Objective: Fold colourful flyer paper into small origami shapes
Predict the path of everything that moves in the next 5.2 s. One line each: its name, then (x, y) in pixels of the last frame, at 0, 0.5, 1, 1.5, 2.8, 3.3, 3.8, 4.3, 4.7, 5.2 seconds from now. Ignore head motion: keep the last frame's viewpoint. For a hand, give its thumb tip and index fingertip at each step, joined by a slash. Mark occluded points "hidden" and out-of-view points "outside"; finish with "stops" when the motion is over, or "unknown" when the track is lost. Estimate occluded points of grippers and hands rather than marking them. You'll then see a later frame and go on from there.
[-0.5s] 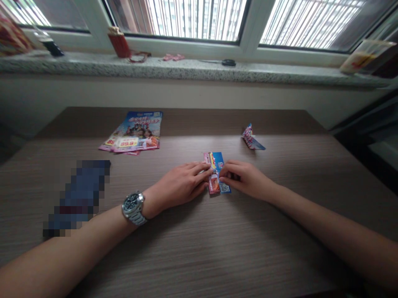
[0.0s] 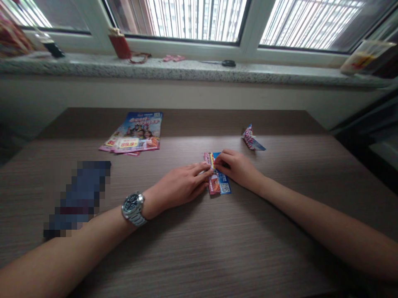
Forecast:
partly folded blue and red flyer: (215, 173) (215, 173) (215, 174) (214, 174) (215, 174) (214, 174) (212, 169) (210, 164) (211, 169) (211, 169)
left hand: (208, 184)/(214, 173) (207, 185)/(216, 173) (208, 184)/(215, 172) (208, 185)/(216, 173) (207, 186)/(214, 173) (207, 187)/(215, 174) (210, 189)/(216, 174) (206, 181)/(211, 165) (207, 184)/(210, 170) (205, 181)/(210, 171)
right hand: (216, 166)/(217, 167) (213, 153)/(214, 155) (214, 155)/(216, 156) (217, 171)/(218, 172) (223, 182)/(220, 181) (223, 177)/(213, 165) (222, 177)/(215, 166) (223, 178)/(215, 167) (223, 180)/(215, 169) (222, 181)/(215, 170)

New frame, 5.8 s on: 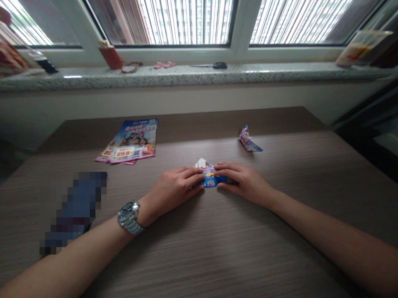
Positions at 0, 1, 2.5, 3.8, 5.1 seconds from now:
left hand: (203, 188)/(207, 177) (203, 187)/(206, 178) (195, 173)/(199, 154) (206, 199)/(217, 188) (205, 196)/(216, 182)
right hand: (220, 186)/(212, 176) (220, 184)/(213, 177) (226, 171)/(223, 168) (220, 180)/(212, 177) (220, 180)/(212, 171)

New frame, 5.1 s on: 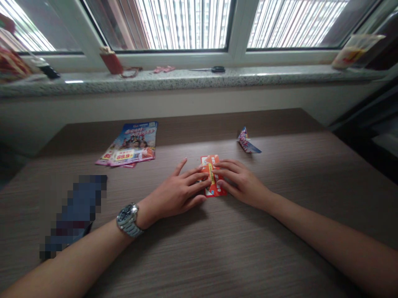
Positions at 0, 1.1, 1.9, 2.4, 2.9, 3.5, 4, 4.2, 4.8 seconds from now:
left hand: (205, 198)/(215, 184) (203, 191)/(207, 175) (202, 187)/(207, 182) (202, 187)/(206, 183) (202, 181)/(205, 174) (200, 185)/(208, 178) stops
right hand: (220, 182)/(211, 173) (219, 184)/(212, 175) (217, 190)/(210, 180) (219, 182)/(212, 181) (220, 179)/(209, 171) (218, 187)/(208, 176) stops

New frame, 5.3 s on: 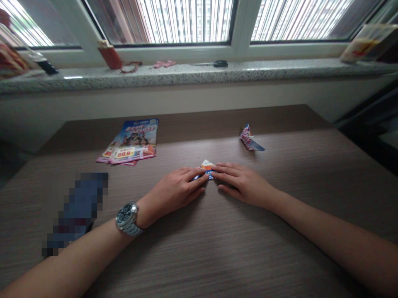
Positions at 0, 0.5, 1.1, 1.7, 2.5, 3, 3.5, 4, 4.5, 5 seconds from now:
partly folded blue and red flyer: (208, 172) (209, 172) (209, 173) (210, 174) (210, 175) (212, 182) stops
left hand: (204, 190)/(211, 177) (204, 189)/(212, 178) (204, 190)/(212, 178) (205, 193)/(212, 181) (207, 195)/(211, 183) (209, 196)/(217, 185) (211, 201)/(217, 188) stops

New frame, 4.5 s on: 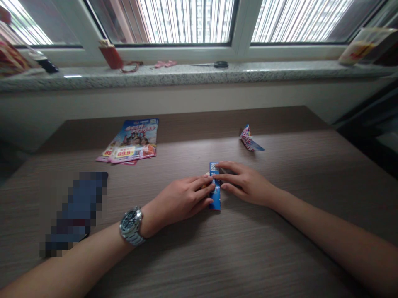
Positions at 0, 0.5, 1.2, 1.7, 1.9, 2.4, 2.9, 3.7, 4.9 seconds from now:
partly folded blue and red flyer: (214, 185) (214, 184) (214, 184) (214, 185) (214, 185) (214, 185) (214, 185) (212, 176) (213, 176)
left hand: (211, 201)/(218, 188) (211, 201)/(219, 187) (212, 201)/(220, 188) (212, 202)/(218, 189) (212, 202)/(218, 189) (211, 201)/(218, 189) (212, 201)/(219, 189) (208, 189)/(216, 178) (206, 189)/(215, 179)
right hand: (223, 187)/(212, 179) (223, 186)/(213, 177) (220, 180)/(222, 180) (220, 167)/(221, 169) (220, 162)/(221, 164) (219, 166)/(221, 167) (219, 176)/(221, 176) (215, 165)/(216, 165) (219, 189)/(222, 189)

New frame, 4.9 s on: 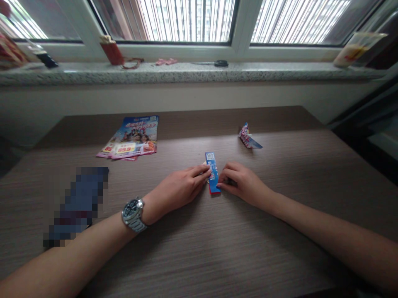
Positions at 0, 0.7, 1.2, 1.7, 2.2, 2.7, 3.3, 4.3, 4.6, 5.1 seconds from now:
right hand: (218, 185)/(221, 185) (221, 193)/(210, 187) (221, 194)/(210, 187) (222, 190)/(211, 184) (217, 168)/(218, 167) (217, 170)/(218, 170) (219, 180)/(221, 180) (217, 170)/(219, 170) (218, 179)/(220, 179) (220, 194)/(222, 192)

